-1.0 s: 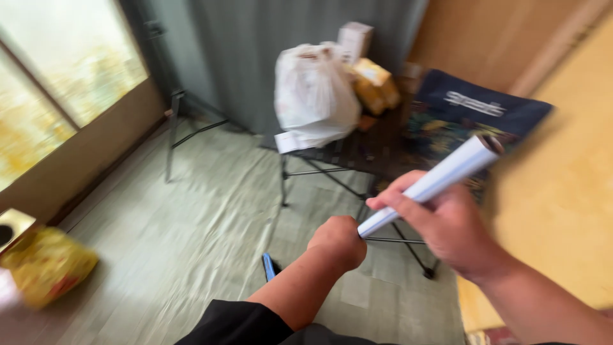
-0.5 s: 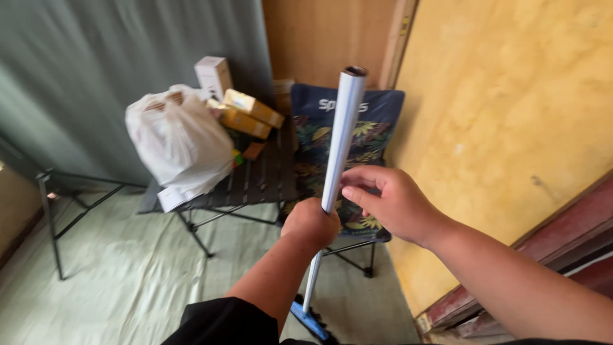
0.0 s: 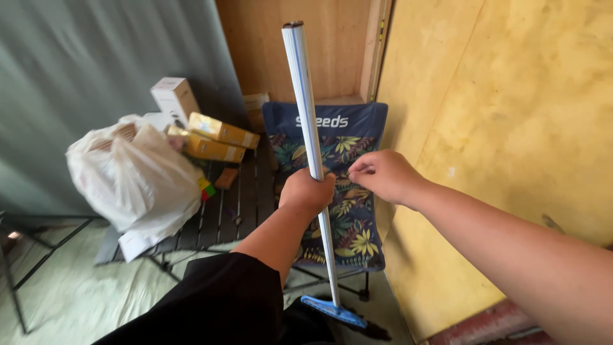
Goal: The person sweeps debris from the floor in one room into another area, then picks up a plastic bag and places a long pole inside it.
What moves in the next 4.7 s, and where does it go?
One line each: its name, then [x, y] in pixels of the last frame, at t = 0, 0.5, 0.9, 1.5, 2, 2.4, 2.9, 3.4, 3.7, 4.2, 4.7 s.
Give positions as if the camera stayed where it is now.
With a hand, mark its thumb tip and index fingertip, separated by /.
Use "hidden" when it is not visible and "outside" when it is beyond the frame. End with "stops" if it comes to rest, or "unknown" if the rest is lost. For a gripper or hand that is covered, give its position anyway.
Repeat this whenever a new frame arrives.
broom with white handle and blue head: [318, 182] [280, 144] [273, 141] [280, 142] [292, 139] [301, 162] [304, 192] [323, 209] [335, 205] [441, 322] outside
navy leaf-print folding chair: [335, 196] [335, 196] [306, 200] [309, 193] [321, 194] [334, 226] [343, 258] [348, 262] [369, 294] outside outside
left hand: [333, 176]/[325, 178] [284, 129]/[275, 115] [276, 134]/[262, 115] [283, 139]/[272, 120] [298, 133]/[295, 135] [309, 155]/[308, 154] [317, 187]/[316, 181] [336, 204]/[334, 198] [354, 201]/[351, 197] [463, 339]/[460, 325] outside
right hand: [352, 176]/[352, 173] [308, 140]/[311, 141] [308, 144]/[313, 127] [316, 134]/[319, 136] [334, 138]/[340, 138] [354, 165]/[361, 168] [371, 201]/[379, 204] [410, 201]/[415, 199] [430, 215]/[438, 218] outside unknown

